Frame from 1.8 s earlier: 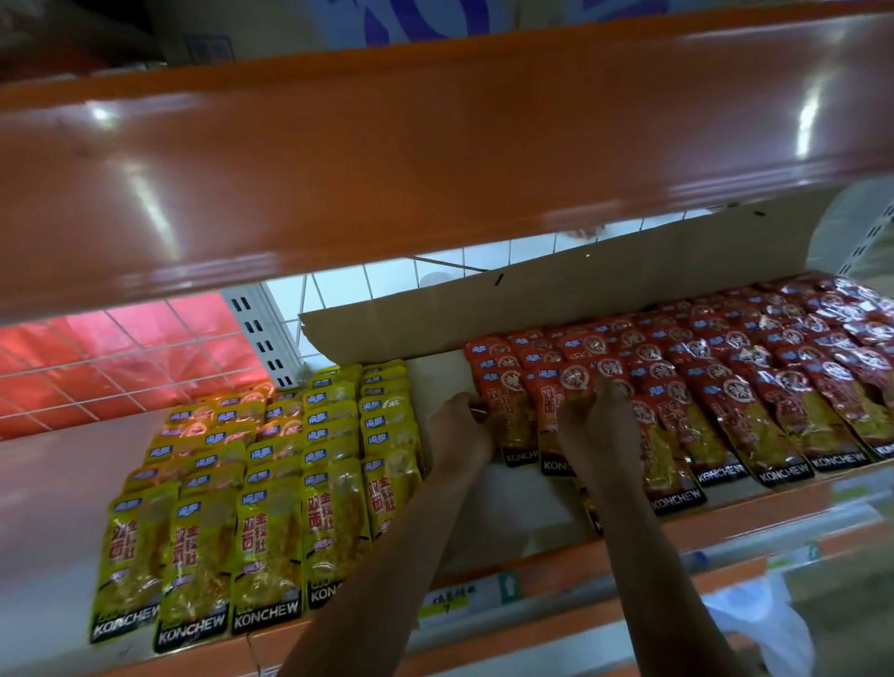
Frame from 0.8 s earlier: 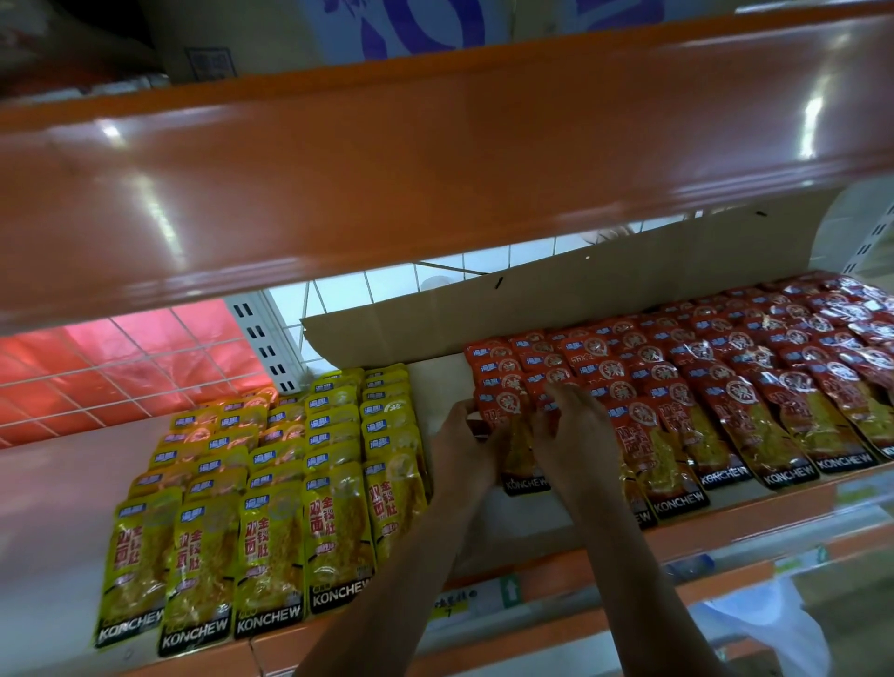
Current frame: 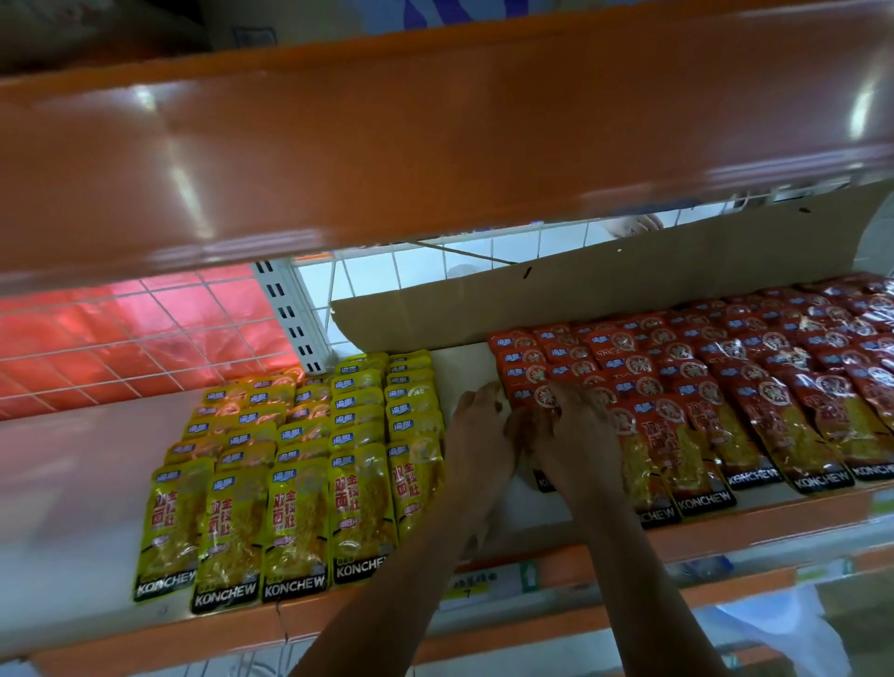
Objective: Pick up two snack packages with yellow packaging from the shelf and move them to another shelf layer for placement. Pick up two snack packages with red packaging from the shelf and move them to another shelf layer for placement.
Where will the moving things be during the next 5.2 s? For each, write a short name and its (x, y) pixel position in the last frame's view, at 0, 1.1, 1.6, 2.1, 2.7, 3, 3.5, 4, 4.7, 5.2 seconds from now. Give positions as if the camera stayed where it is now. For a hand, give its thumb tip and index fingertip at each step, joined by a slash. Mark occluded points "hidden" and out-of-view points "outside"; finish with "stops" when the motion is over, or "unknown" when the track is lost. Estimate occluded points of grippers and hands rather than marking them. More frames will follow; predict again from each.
red snack packet: (536, 412) hidden hidden hidden hidden hidden hidden (483, 455) hidden hidden
red snack packet: hidden hidden outside outside outside outside (25, 477) (276, 431) (521, 438) (532, 415)
red snack packet: hidden outside outside outside outside outside (86, 466) (335, 439) (569, 463) (555, 471)
left hand: (520, 403)/(499, 380) outside outside outside outside outside (19, 483)/outside (271, 423)/(272, 417) (510, 427)/(506, 435) (518, 423)/(510, 411)
right hand: (540, 406)/(547, 380) outside outside outside outside/(27, 484) outside (76, 459)/(62, 478) (332, 446)/(329, 444) (583, 454)/(580, 438) (574, 469)/(581, 433)

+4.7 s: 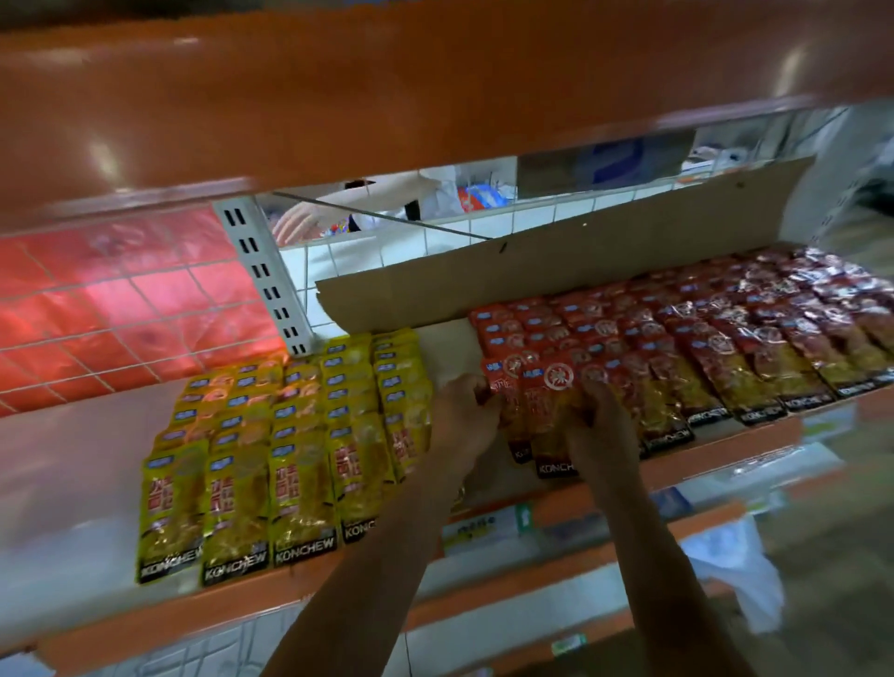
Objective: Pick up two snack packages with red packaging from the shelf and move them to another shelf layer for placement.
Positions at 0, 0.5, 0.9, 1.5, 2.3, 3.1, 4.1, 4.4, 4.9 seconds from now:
red snack packet: (508, 398) (517, 377) (519, 374) (518, 373) hidden hidden hidden hidden hidden
left hand: (498, 389)/(495, 397) (505, 385)/(496, 376) (501, 381)/(500, 376) (509, 380)/(494, 374) (199, 443)/(196, 411) outside outside outside outside
right hand: (566, 406)/(562, 393) (558, 421)/(562, 389) (541, 429)/(553, 395) (514, 435)/(547, 382) (229, 479)/(227, 438) outside outside outside outside

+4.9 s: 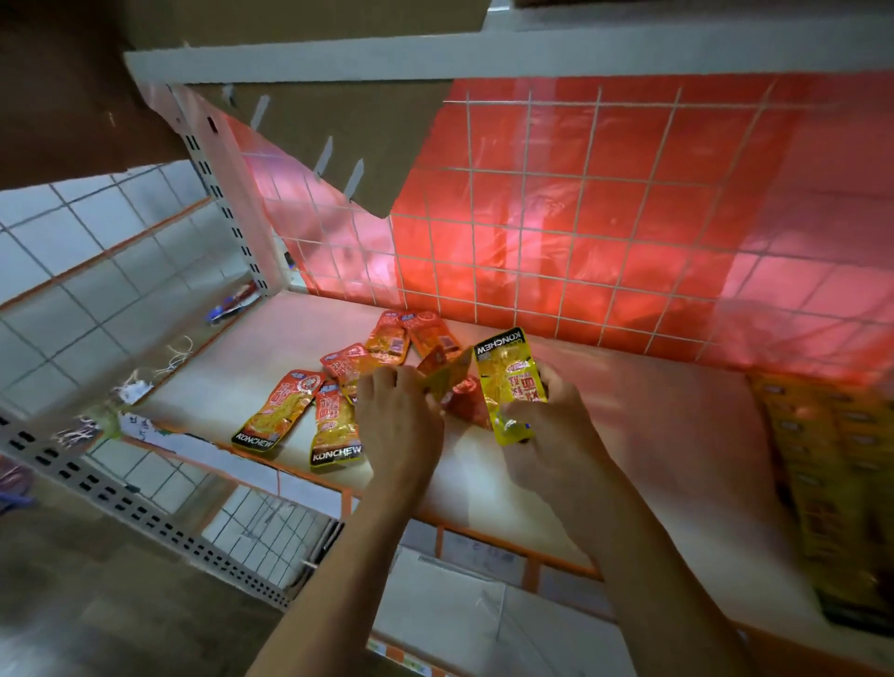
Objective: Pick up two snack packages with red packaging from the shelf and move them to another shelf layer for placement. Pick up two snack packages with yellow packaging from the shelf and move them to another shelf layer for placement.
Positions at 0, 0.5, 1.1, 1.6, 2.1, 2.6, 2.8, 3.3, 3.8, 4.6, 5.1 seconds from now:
yellow snack packet: (447, 377) (626, 385) (777, 431) (835, 494) (849, 576) stops
yellow snack packet: (510, 385) (694, 385) (863, 423) outside outside outside (862, 447) (712, 397) (739, 397) (741, 408) (741, 408)
red snack packet: hidden (409, 405) (409, 405) (409, 405) (409, 405) (409, 405) (409, 405) (409, 405) (409, 405) (409, 405) (430, 390)
left hand: (420, 399)/(411, 391) (610, 385)/(622, 376) (782, 446)/(768, 401) (799, 470)/(802, 470) (820, 548)/(812, 538) (793, 468)/(792, 478) (880, 466)/(825, 401) (722, 403)/(708, 368) (751, 414)/(726, 390) (516, 385)/(493, 361) (441, 407)/(407, 397)
right hand: (504, 414)/(498, 373) (701, 405)/(717, 379) (867, 453)/(884, 432) outside outside outside (890, 397)/outside (775, 417)/(782, 380) (771, 424)/(771, 410) (560, 407)/(562, 371) (481, 408)/(507, 380)

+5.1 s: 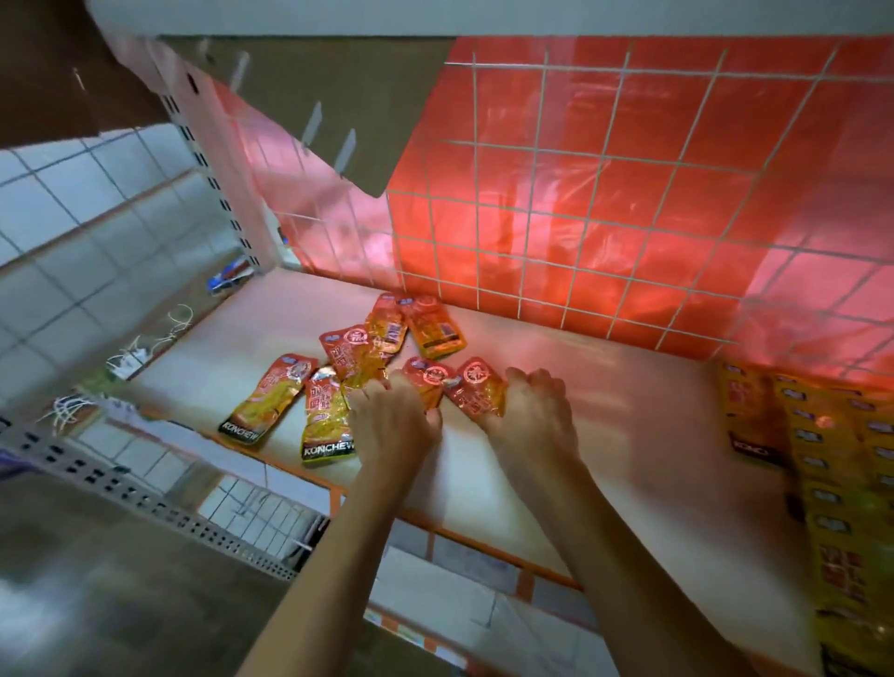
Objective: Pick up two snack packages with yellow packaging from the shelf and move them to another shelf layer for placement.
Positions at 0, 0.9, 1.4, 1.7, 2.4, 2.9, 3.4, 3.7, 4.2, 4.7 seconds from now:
red snack packet: (425, 382) outside outside outside outside outside outside hidden hidden hidden
red snack packet: (478, 389) outside hidden hidden hidden hidden hidden hidden hidden hidden
left hand: (436, 401)/(400, 390) outside outside outside outside outside outside outside outside outside/(814, 675)
right hand: (478, 404)/(506, 375) outside outside outside outside outside outside outside outside outside

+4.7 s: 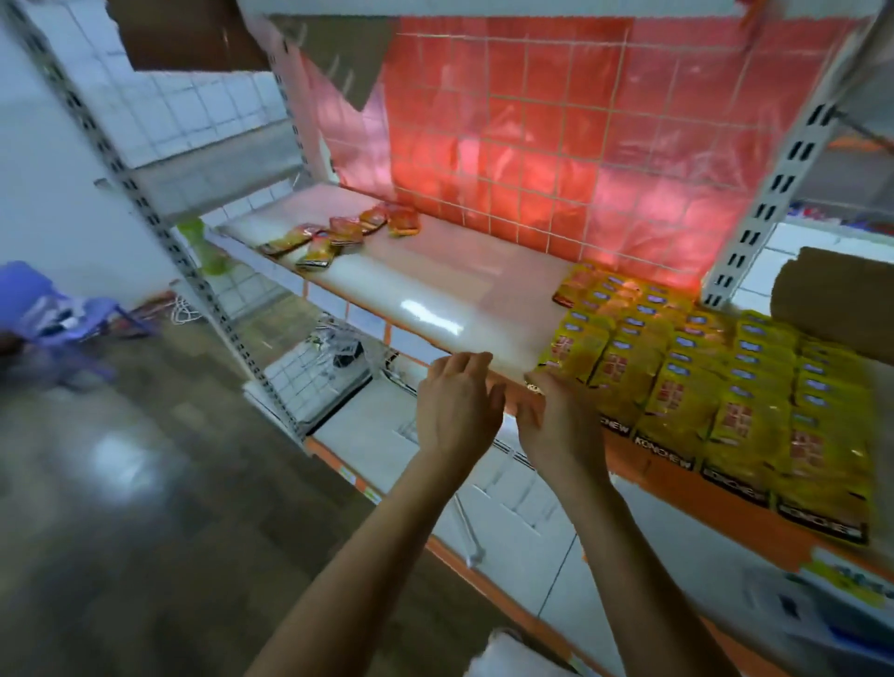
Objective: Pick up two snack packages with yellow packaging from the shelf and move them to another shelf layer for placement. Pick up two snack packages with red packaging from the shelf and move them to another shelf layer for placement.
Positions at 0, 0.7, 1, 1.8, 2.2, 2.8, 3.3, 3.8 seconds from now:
red snack packet: (289, 240) (289, 240) (289, 240) (326, 200) (419, 221) (655, 383) outside outside
red snack packet: (345, 229) (345, 229) (345, 229) (361, 226) (442, 245) (705, 447) outside outside
left hand: (500, 379)/(487, 349) (359, 260)/(341, 248) (306, 237)/(309, 221) (323, 216)/(313, 207) (421, 216)/(422, 222) (680, 377)/(683, 373) outside outside
right hand: (524, 401)/(527, 377) (382, 273)/(386, 260) (358, 239)/(365, 230) (357, 234)/(373, 224) (434, 245)/(440, 248) (685, 448)/(682, 454) outside outside

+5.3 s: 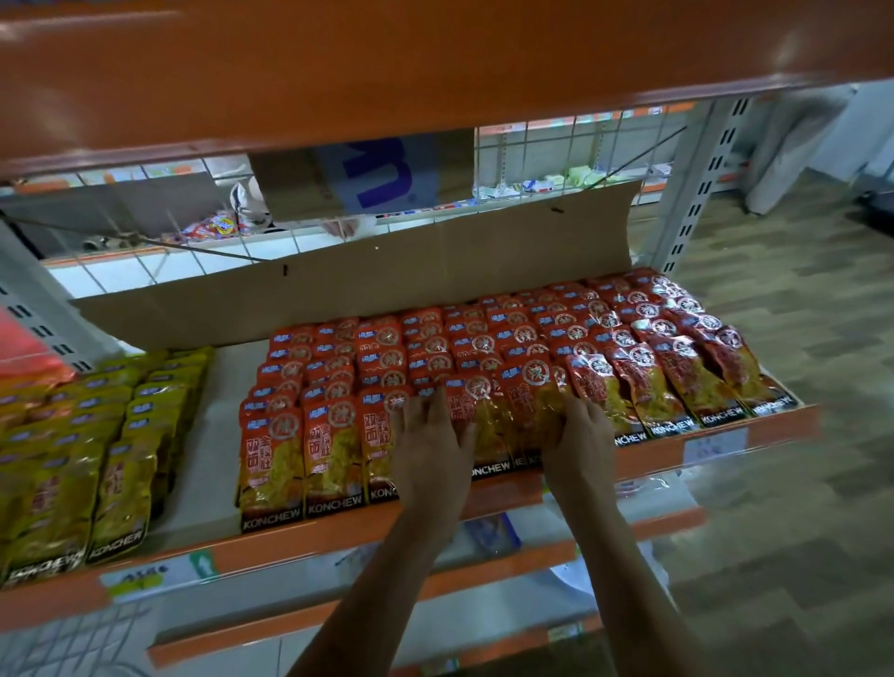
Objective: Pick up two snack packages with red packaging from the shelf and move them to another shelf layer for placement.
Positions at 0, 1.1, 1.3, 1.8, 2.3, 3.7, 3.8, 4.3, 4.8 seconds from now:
left hand: (475, 417)/(438, 380) outside outside outside outside outside outside outside outside/(10, 650)
right hand: (561, 428)/(558, 400) outside outside outside outside outside outside outside outside

